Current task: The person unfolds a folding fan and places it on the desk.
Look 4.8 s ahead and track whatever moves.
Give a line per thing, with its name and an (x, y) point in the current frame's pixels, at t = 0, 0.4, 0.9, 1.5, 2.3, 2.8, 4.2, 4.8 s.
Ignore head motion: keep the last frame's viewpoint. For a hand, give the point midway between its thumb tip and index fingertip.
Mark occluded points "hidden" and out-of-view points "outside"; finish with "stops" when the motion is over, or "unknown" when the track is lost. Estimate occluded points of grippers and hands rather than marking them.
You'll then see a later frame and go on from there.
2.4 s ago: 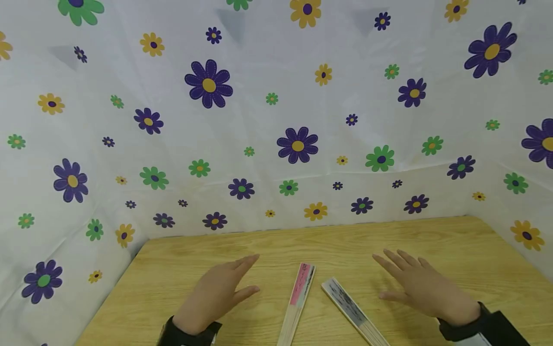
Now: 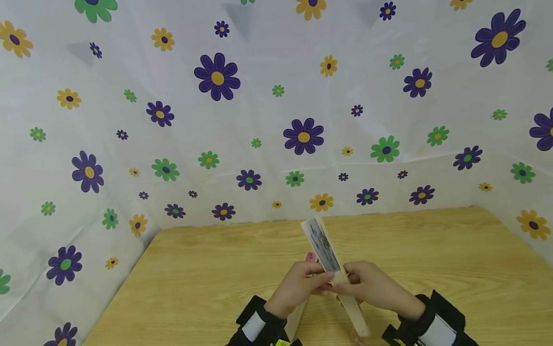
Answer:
white floral folding fan with pink tassel: (336, 272) (336, 272) (337, 272) (337, 271) (340, 268) (340, 265) (339, 254) (339, 248)
left hand: (323, 269) (321, 269) (319, 268) (320, 272) (319, 272) (317, 270) (309, 262) (308, 258)
right hand: (320, 276) (325, 275) (328, 277) (332, 276) (336, 271) (337, 269) (346, 260) (351, 255)

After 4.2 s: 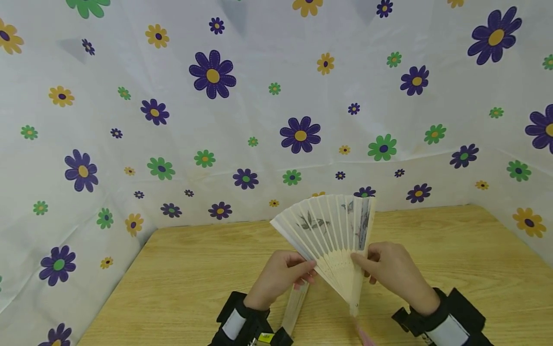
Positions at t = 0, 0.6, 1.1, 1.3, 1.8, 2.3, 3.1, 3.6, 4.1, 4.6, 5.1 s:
white floral folding fan with pink tassel: (335, 253) (336, 247) (337, 244) (338, 239) (339, 233) (339, 228) (337, 220) (336, 215) (334, 209) stops
left hand: (306, 261) (304, 258) (304, 256) (302, 254) (299, 250) (297, 246) (289, 240) (286, 237) (282, 235) stops
right hand: (343, 259) (348, 254) (350, 251) (353, 249) (357, 246) (359, 238) stops

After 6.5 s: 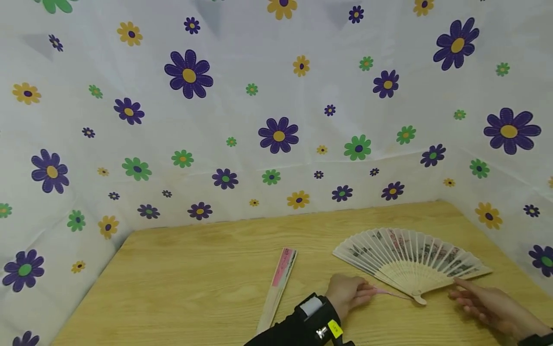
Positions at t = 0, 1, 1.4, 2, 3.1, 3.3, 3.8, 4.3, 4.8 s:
pink and white folding fan: (276, 290) (274, 295) (288, 255) (308, 276) (308, 269) (308, 269) (307, 265) (307, 260) (306, 256)
left hand: (353, 273) (265, 299) (279, 263) (297, 290) (291, 280) (291, 280) (289, 279) (286, 277) (285, 272)
right hand: (432, 278) (291, 263) (289, 252) (294, 271) (303, 261) (304, 260) (308, 258) (314, 255) (319, 254)

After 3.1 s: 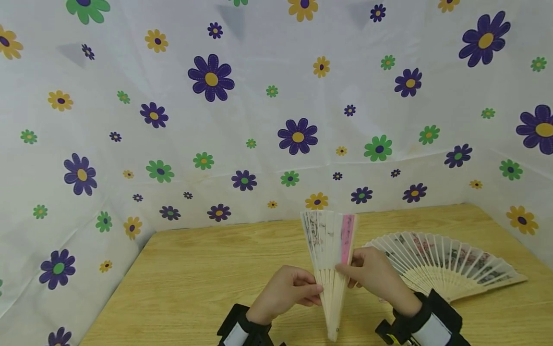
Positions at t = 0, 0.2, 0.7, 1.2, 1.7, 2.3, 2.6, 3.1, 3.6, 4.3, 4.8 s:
pink and white folding fan: (331, 270) (331, 270) (330, 266) (330, 261) (329, 257) (328, 255) (329, 255) (329, 252) (329, 247) (328, 242) (328, 236)
left hand: (312, 282) (312, 281) (310, 281) (308, 278) (306, 273) (305, 270) (304, 269) (302, 267) (300, 266) (298, 261) (294, 260)
right hand: (325, 262) (325, 262) (330, 259) (335, 257) (341, 256) (345, 254) (346, 253) (348, 252) (350, 250) (353, 246) (354, 244)

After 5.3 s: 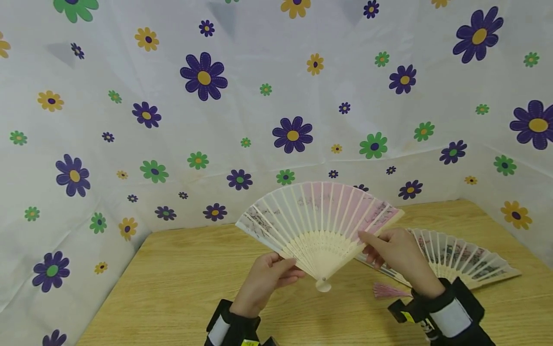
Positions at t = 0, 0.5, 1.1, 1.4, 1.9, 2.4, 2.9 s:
pink and white folding fan: (321, 232) (316, 223) (313, 219) (311, 216) (308, 215) (305, 214) hidden
left hand: (286, 255) (282, 248) (278, 246) (275, 244) (273, 241) (269, 241) unknown
right hand: (348, 239) (348, 237) (347, 236) (345, 236) (342, 235) (338, 233) unknown

